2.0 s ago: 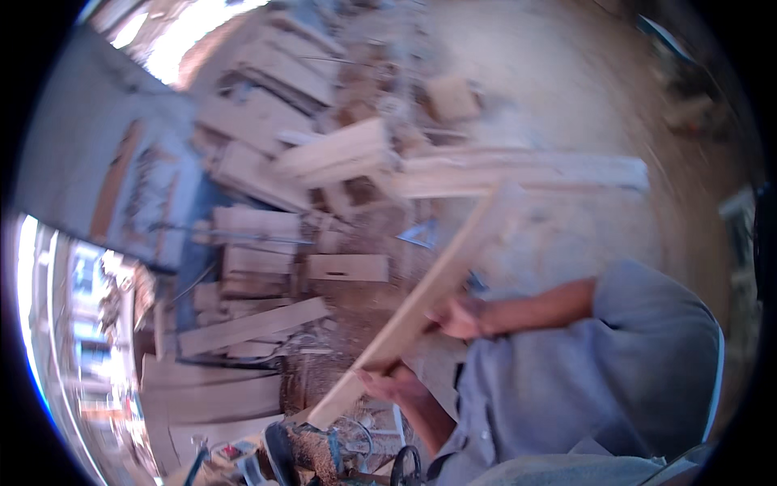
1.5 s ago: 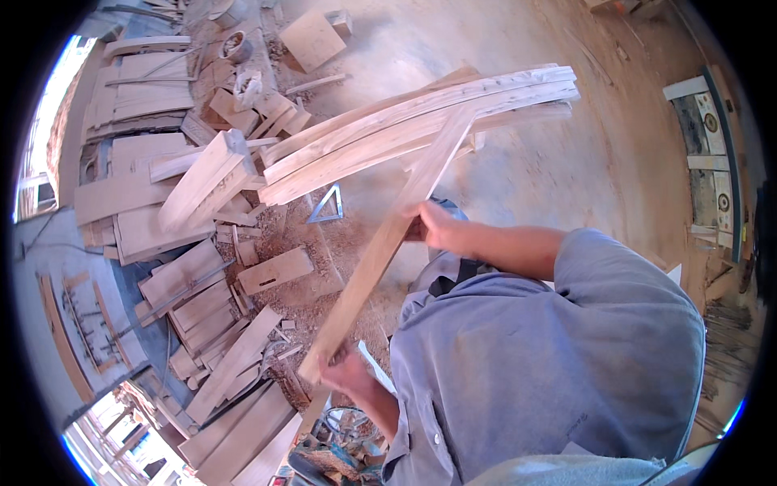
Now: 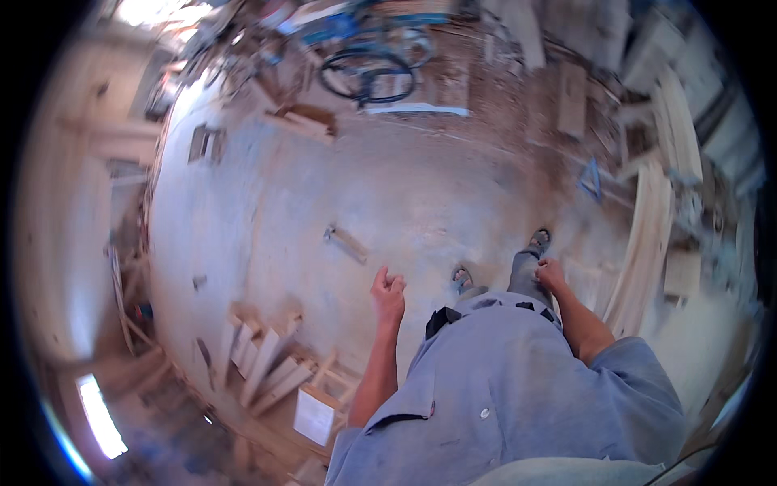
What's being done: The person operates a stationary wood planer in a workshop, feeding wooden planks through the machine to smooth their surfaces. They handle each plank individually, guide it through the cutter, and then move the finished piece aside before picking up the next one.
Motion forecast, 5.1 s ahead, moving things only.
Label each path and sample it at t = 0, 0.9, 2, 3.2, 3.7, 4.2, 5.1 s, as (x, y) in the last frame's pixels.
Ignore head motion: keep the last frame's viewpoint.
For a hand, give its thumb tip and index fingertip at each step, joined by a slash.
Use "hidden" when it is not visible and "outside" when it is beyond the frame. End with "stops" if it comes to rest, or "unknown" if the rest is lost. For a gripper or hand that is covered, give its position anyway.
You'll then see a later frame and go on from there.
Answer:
thick wooden plank: (297, 128) (297, 128) (297, 128) (292, 136) (282, 138) (231, 111) (222, 100)
left hand: (399, 279)/(387, 268) (339, 358)/(338, 361) (229, 186)/(230, 186) (228, 177)/(226, 175) (230, 177)/(228, 175) (197, 143)/(207, 145) (185, 154)/(192, 153)
right hand: (538, 270)/(539, 264) (414, 176)/(412, 173) (300, 159)/(303, 160) (298, 135)/(300, 143) (292, 135)/(296, 138) (244, 110)/(253, 104) (194, 115)/(202, 97)

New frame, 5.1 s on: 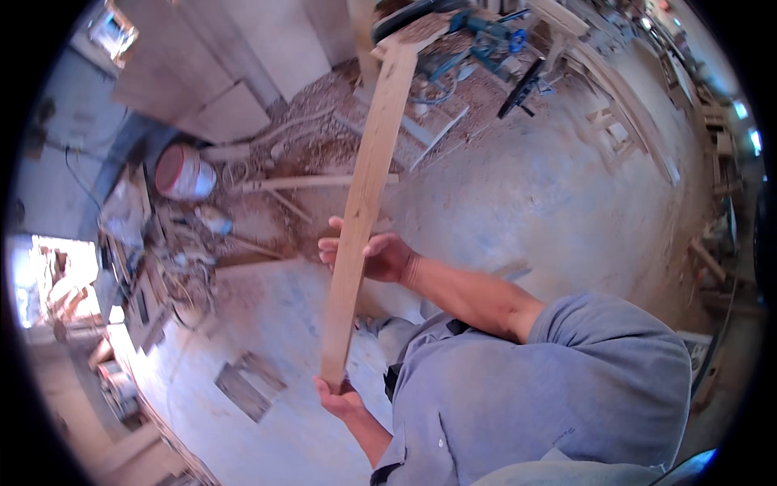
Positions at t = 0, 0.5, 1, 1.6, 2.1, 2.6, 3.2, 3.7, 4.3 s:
thick wooden plank: (362, 209) (397, 170) (406, 172) (393, 117) (313, 124) (325, 132) (354, 90) (355, 82) (366, 60)
left hand: (315, 382)/(316, 371) (313, 333)/(320, 324) (261, 305)/(266, 286) (343, 254)/(337, 228) (317, 234)/(300, 220) (313, 238)/(300, 224) (293, 149)/(290, 132) (298, 118)/(298, 123) (339, 69)/(334, 90)
right hand: (370, 254)/(334, 223) (389, 218)/(375, 204) (424, 159)/(408, 148) (386, 140)/(369, 125) (386, 80)/(376, 87) (409, 72)/(405, 76) (419, 80)/(415, 84) (391, 84)/(384, 89) (394, 77)/(383, 82)

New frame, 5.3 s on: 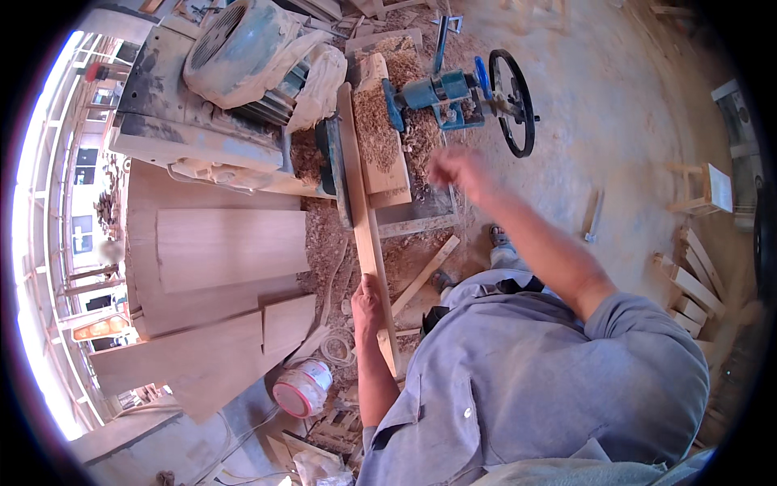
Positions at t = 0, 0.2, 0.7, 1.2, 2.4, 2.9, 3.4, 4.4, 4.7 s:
thick wooden plank: (365, 231) (366, 232) (365, 226) (372, 232) (344, 180) (347, 220) (356, 236) stops
left hand: (364, 276)/(375, 285) (365, 277)/(376, 289) (364, 277)/(374, 288) (365, 274)/(375, 276) (371, 177)/(316, 175) (371, 180)/(321, 179) (512, 182)/(513, 187) (514, 149)/(508, 152) (514, 148)/(510, 151)
right hand: (439, 157)/(431, 160) (490, 46)/(483, 43) (430, 11)/(421, 22) (448, 71)/(456, 92) (421, 109)/(435, 116) outside (464, 154)/(469, 161) unknown

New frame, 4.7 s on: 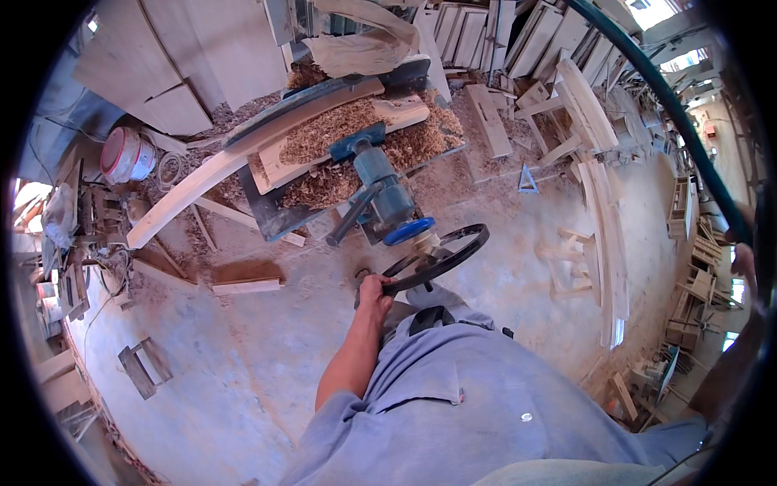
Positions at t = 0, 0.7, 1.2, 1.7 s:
long teal feed lever: hidden (642, 132) (618, 140) (500, 130)
cloth-wrapped machine motor head: (362, 34) (362, 34) (356, 47) (354, 49)

